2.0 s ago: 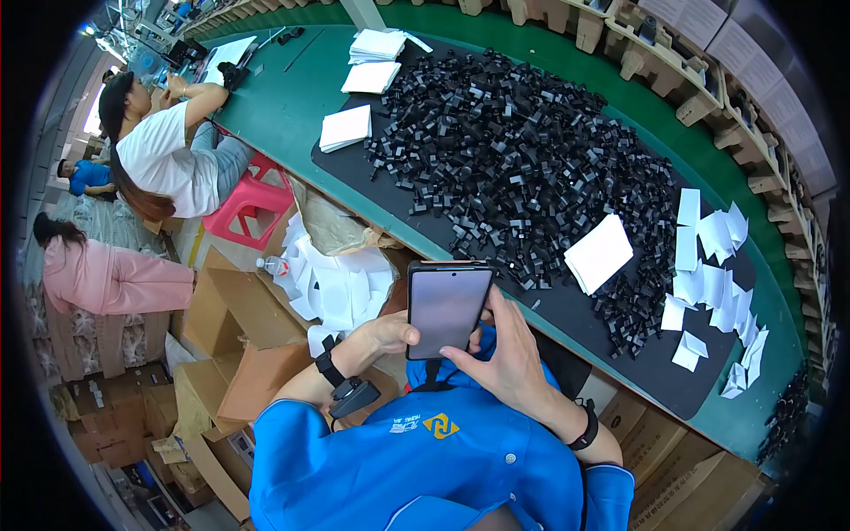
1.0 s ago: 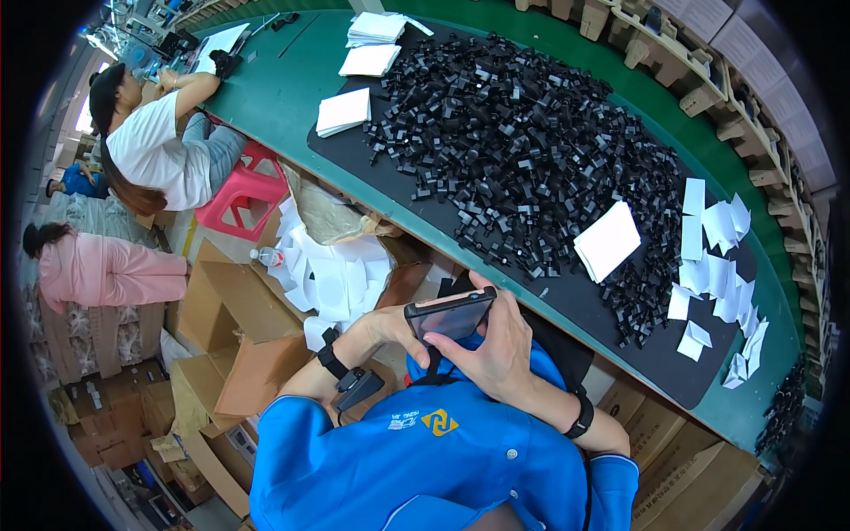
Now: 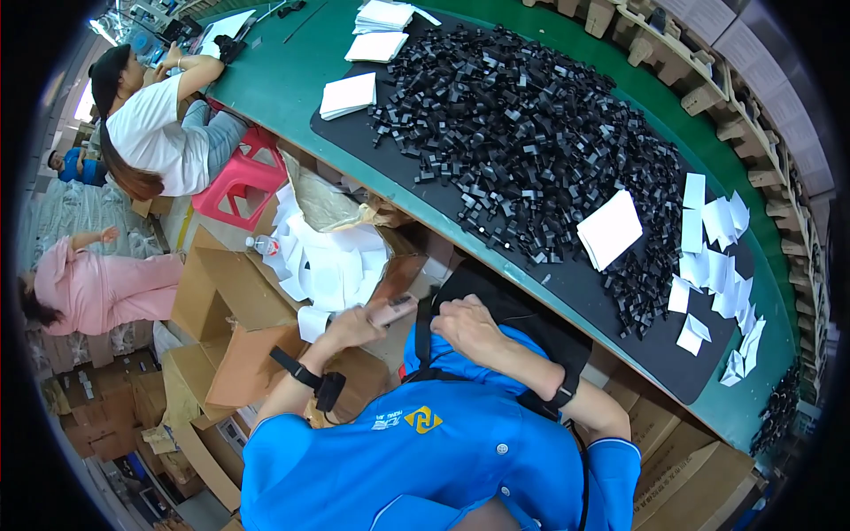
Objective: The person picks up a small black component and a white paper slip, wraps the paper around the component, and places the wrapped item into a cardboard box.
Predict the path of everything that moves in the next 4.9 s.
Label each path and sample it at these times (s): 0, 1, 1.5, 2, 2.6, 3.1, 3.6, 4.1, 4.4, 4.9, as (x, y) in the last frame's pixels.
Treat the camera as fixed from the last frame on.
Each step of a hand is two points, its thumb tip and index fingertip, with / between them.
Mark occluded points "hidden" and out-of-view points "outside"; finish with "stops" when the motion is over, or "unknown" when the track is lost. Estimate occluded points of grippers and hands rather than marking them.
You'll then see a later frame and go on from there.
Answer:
stack of white paper sleeves: (610, 230) (610, 230) (610, 230) (610, 230) (680, 184) (633, 232) (645, 257) (602, 304) (572, 245) (555, 219)
left hand: (384, 332)/(376, 306) (428, 313)/(436, 293) (389, 325)/(392, 318) (426, 318)/(433, 285) (560, 182)/(564, 132) (648, 255)/(647, 264) (644, 266)/(650, 277) (594, 339)/(615, 314) (584, 299)/(603, 260) (572, 267)/(584, 224)
right hand: (443, 330)/(441, 323) (430, 297)/(439, 298) (520, 356)/(526, 355) (642, 297)/(643, 269) (676, 223)/(673, 193) (667, 259)/(710, 189) (632, 297)/(675, 264) (609, 363)/(602, 339) (661, 236)/(663, 204) (654, 205)/(653, 183)

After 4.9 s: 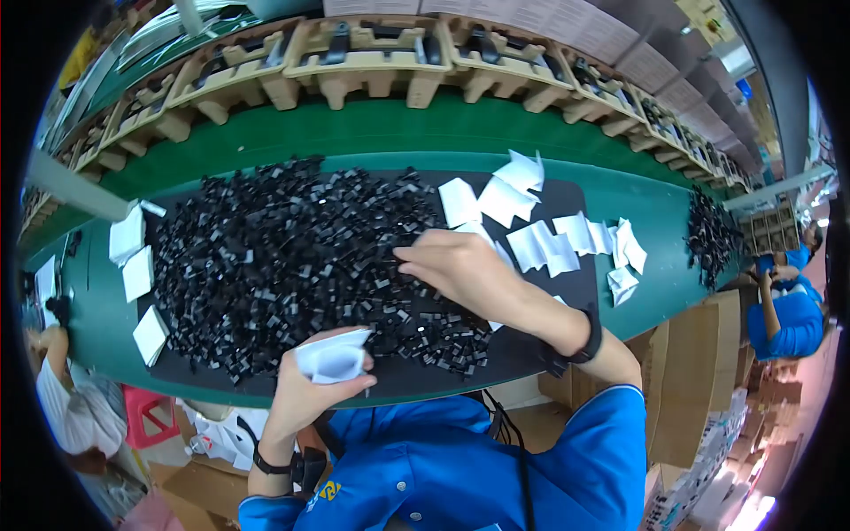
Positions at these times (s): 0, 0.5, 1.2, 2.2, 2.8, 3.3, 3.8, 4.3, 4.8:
stack of white paper sleeves: (332, 356) (397, 373) (365, 360) (405, 362) (318, 319) (553, 259) (569, 237) (541, 230) (537, 222)
bunch of white wrapped packets: (595, 238) (595, 238) (595, 238) (595, 238) (595, 238) (613, 239) (619, 238) (577, 236) (562, 227)
white paper packet: hidden hidden (432, 376) (449, 375) (558, 253) hidden hidden hidden hidden
left hand: (370, 384)/(360, 335) (417, 397)/(419, 324) (404, 383)/(356, 293) (439, 370)/(433, 336) (347, 313)/(350, 307) (563, 266)/(551, 251) (576, 251)/(561, 237) (557, 224)/(550, 226) (554, 219)/(543, 212)
right hand: (408, 273)/(395, 254) (463, 404)/(430, 381) (437, 354)/(436, 320) (456, 368)/(457, 355) (557, 257)/(571, 248) (604, 233)/(625, 226) (607, 226)/(612, 223) (559, 259)/(572, 196) (557, 239)/(557, 209)

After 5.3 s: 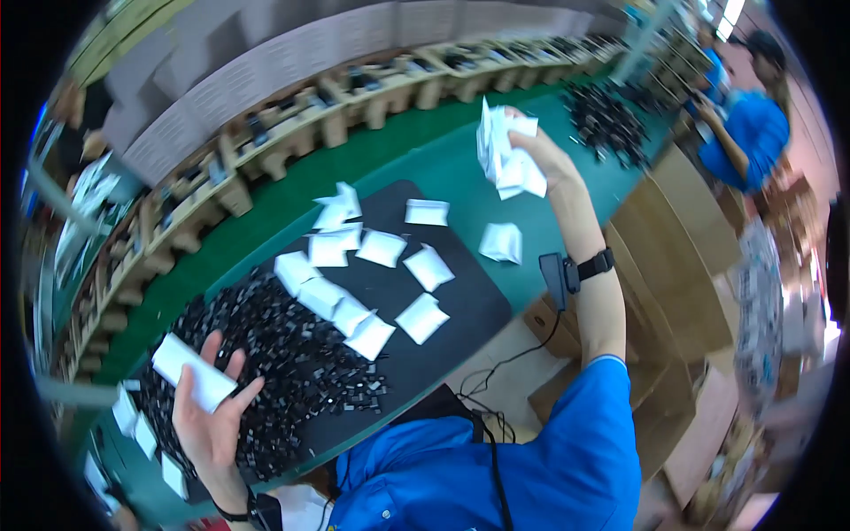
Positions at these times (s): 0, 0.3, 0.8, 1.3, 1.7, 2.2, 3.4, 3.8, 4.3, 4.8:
stack of white paper sleeves: (194, 373) (191, 367) (263, 352) (362, 385) (327, 397) (309, 412) (279, 440) (283, 438) (292, 442) (259, 439)
bunch of white wrapped packets: (509, 153) (692, 319) (652, 412) hidden hidden hidden hidden hidden hidden hidden
small black plastic component: hidden hidden hidden hidden hidden hidden (288, 336) (262, 445) hidden hidden
left hand: (180, 369)/(193, 338) (187, 354)/(198, 319) (267, 342)/(284, 305) (368, 390)/(374, 367) (336, 398)/(345, 377) (334, 418)/(338, 392) (302, 442)/(278, 414) (306, 439)/(279, 403) (312, 439)/(271, 392) (284, 439)/(226, 387)
right hand: (496, 139)/(491, 116) (695, 295)/(688, 280) (656, 411)/(656, 410) (620, 369)/(633, 356) (347, 420)/(313, 369) (324, 410)/(295, 394) (293, 339)/(290, 330) (281, 444)/(264, 434) (334, 441)/(319, 429) (295, 433)/(279, 416)

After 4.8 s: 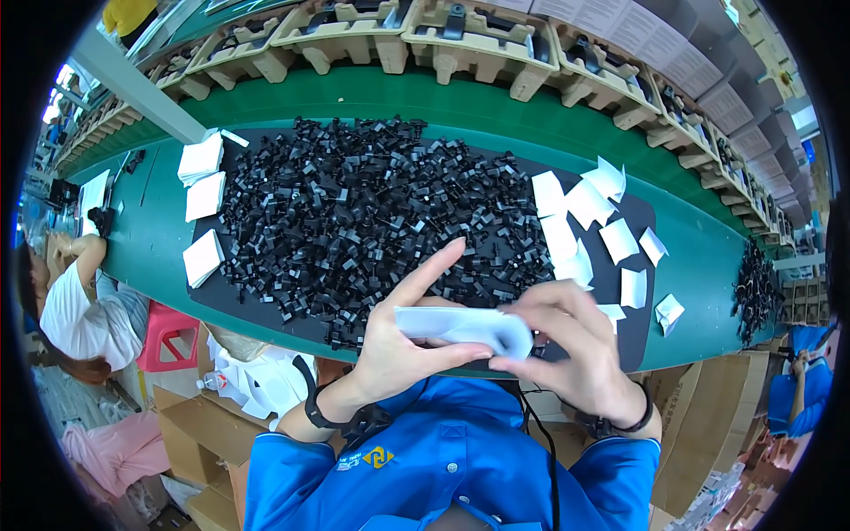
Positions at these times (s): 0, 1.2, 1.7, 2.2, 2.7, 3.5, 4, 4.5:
stack of white paper sleeves: (438, 324) (500, 353) (483, 278) (493, 268) (484, 336) (396, 317) (409, 312) (448, 335)
white paper packet: (506, 336) (518, 354) (634, 261) stops
small black plastic component: hidden hidden hidden hidden hidden hidden (481, 216) (461, 351)
left hand: (472, 345)/(446, 244) (509, 346)/(527, 296) (485, 266)/(499, 252) (495, 280)/(515, 280) (488, 360)/(508, 325) (428, 336)/(426, 295) (436, 335)/(437, 292) (468, 351)/(483, 295)
right hand: (499, 349)/(507, 325) (516, 354)/(527, 345) (631, 271)/(640, 247) (500, 303)/(504, 258) (523, 378)/(516, 350) (487, 228)/(490, 210) (490, 217)/(488, 201) (495, 360)/(478, 336)

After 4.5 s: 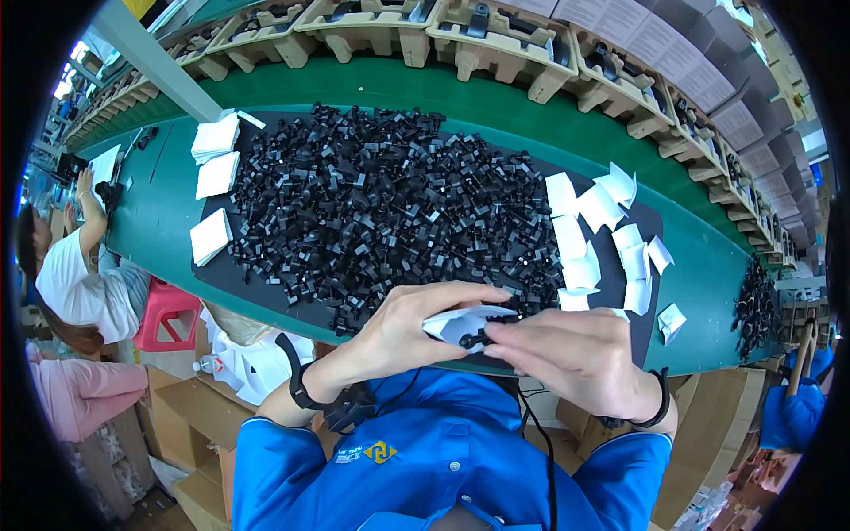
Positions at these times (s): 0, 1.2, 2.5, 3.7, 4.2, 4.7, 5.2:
stack of white paper sleeves: (458, 325) (446, 331) (502, 334) (510, 291) (513, 314) (510, 297) (517, 311)
white paper packet: hidden (511, 352) (501, 365) (624, 262) stops
left hand: (477, 343)/(496, 287) (471, 355)/(443, 240) (514, 343)/(524, 270) (506, 292)/(527, 297) (506, 321)/(531, 315) (508, 318)/(526, 295) (504, 324)/(518, 259)
right hand: (507, 351)/(493, 325) (501, 357)/(505, 318) (518, 360)/(527, 351) (504, 320)/(529, 262) (511, 354)/(535, 301) (519, 323)/(542, 281) (529, 319)/(545, 256)

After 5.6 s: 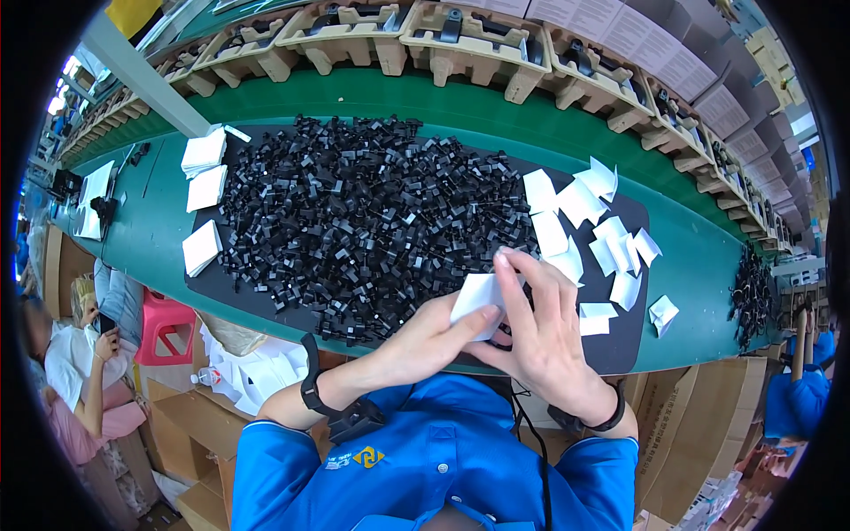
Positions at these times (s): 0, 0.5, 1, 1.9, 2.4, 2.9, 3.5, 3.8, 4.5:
stack of white paper sleeves: (478, 304) (488, 309) (462, 363) (412, 307) (437, 334) (439, 334) (418, 333) (423, 295) (438, 300)
white paper packet: hidden hidden hidden hidden hidden hidden (493, 332) (472, 335) (486, 325)
left hand: (489, 306)/(507, 297) (483, 325)/(500, 309) (470, 377)/(483, 338) (430, 328)/(434, 289) (445, 335)/(465, 298) (459, 340)/(466, 263) (450, 349)/(421, 244) (449, 323)/(443, 258) (466, 332)/(464, 286)
right hand: (485, 329)/(493, 266) (498, 330)/(498, 303) (495, 372)/(476, 371) (500, 278)/(488, 262) (488, 351)/(462, 328) (471, 359)/(466, 340) (473, 345)/(475, 283) (497, 338)/(480, 309) (499, 343)/(495, 302)

